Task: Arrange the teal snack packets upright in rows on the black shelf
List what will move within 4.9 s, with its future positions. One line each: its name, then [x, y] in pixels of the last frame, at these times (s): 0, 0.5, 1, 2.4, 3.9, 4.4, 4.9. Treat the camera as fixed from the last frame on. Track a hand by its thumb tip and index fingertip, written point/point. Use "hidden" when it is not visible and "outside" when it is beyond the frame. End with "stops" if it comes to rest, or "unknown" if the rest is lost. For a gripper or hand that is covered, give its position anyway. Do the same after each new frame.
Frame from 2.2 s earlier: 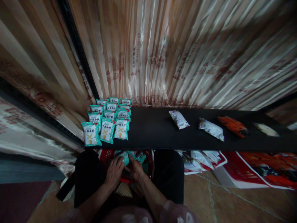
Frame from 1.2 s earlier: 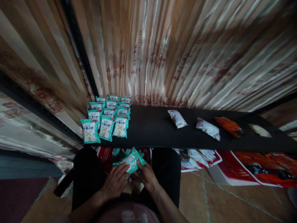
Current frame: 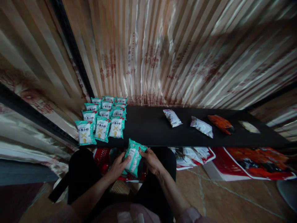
teal snack packet: [134, 158] [134, 152] [134, 143] [142, 136] [136, 135] [137, 136] [140, 134]
left hand: [129, 156]/[130, 154] [130, 148]/[131, 152] [131, 141]/[132, 146] [135, 136]/[136, 136] unknown
right hand: [139, 150]/[139, 149] [141, 142]/[138, 142] [140, 147]/[137, 146] [143, 145]/[144, 139] [142, 149]/[140, 143] [143, 140]/[139, 137] [142, 138]/[141, 136]

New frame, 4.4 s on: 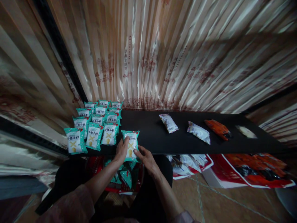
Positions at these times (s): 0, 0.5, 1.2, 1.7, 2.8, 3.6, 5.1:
teal snack packet: [130, 145] [133, 142] [135, 134] [136, 124] [133, 109] [129, 108] [128, 111]
right hand: [135, 150]/[132, 146] [135, 148]/[134, 145] [136, 135]/[136, 136] [138, 125]/[138, 124] [134, 112]/[134, 112] [131, 110]/[132, 107] [134, 122]/[133, 119]

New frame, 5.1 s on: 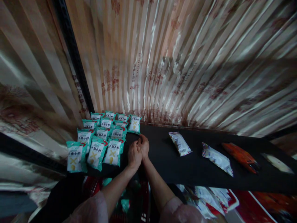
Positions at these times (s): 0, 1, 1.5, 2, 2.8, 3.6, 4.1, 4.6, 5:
teal snack packet: hidden hidden hidden [124, 197] [123, 202] [123, 203] [123, 202] [120, 205] [119, 204]
left hand: [136, 146]/[138, 142] [127, 212]/[133, 199] [121, 208]/[123, 200] [122, 206]/[125, 204] [119, 200]/[116, 201] [114, 199]/[113, 197] [116, 199]/[118, 202] [114, 202]/[115, 209] [112, 205]/[112, 211]
right hand: [140, 139]/[139, 135] [134, 200]/[126, 191] [133, 202]/[132, 191] [131, 206]/[128, 198] [131, 195]/[135, 189] [126, 198]/[130, 195] [126, 198]/[130, 195] [126, 196]/[126, 196] [128, 194]/[128, 196]

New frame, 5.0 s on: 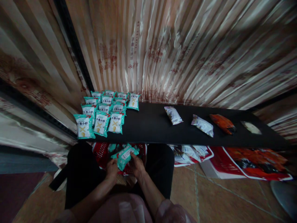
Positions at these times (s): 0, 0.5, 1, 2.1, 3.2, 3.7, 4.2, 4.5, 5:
teal snack packet: [124, 157] [124, 158] [126, 158] [128, 162] [128, 165] [127, 164] [125, 162] stops
left hand: [119, 158]/[119, 162] [115, 160]/[115, 158] [121, 162]/[125, 156] [127, 170]/[127, 159] [129, 173]/[128, 157] [129, 172]/[128, 157] [125, 167]/[125, 155] [126, 164]/[125, 155] [126, 164]/[126, 158]

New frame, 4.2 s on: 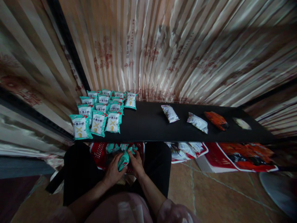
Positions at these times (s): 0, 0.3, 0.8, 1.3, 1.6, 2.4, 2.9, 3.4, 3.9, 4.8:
teal snack packet: [123, 161] [122, 159] [122, 159] [123, 158] [124, 157] [130, 151] [131, 149] [131, 146] [132, 145] [134, 136]
left hand: [124, 166]/[124, 154] [124, 163]/[123, 154] [124, 163]/[124, 157] [125, 160]/[126, 154] [126, 156]/[126, 150] [128, 146]/[128, 142] [129, 140]/[129, 142] [129, 136]/[129, 140] stops
right hand: [130, 151]/[132, 149] [130, 152]/[132, 147] [130, 155]/[125, 150] [130, 153]/[127, 147] [127, 158]/[126, 147] [134, 147]/[132, 147] [135, 144]/[133, 146] [136, 143]/[134, 143] [135, 145]/[134, 142] [137, 140]/[135, 137]

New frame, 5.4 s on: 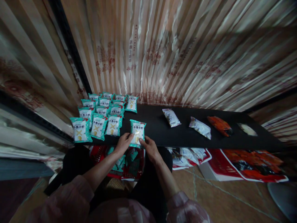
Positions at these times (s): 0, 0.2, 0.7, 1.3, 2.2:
teal snack packet: [137, 133] [137, 132] [135, 130] [136, 126] [137, 122]
left hand: [133, 134]/[133, 135] [133, 134]/[133, 134] [131, 132]/[131, 131] [131, 132]/[129, 128] [131, 127]/[130, 124]
right hand: [140, 139]/[138, 136] [139, 137]/[138, 135] [138, 134]/[137, 133] [138, 130]/[137, 129] [138, 128]/[138, 126]

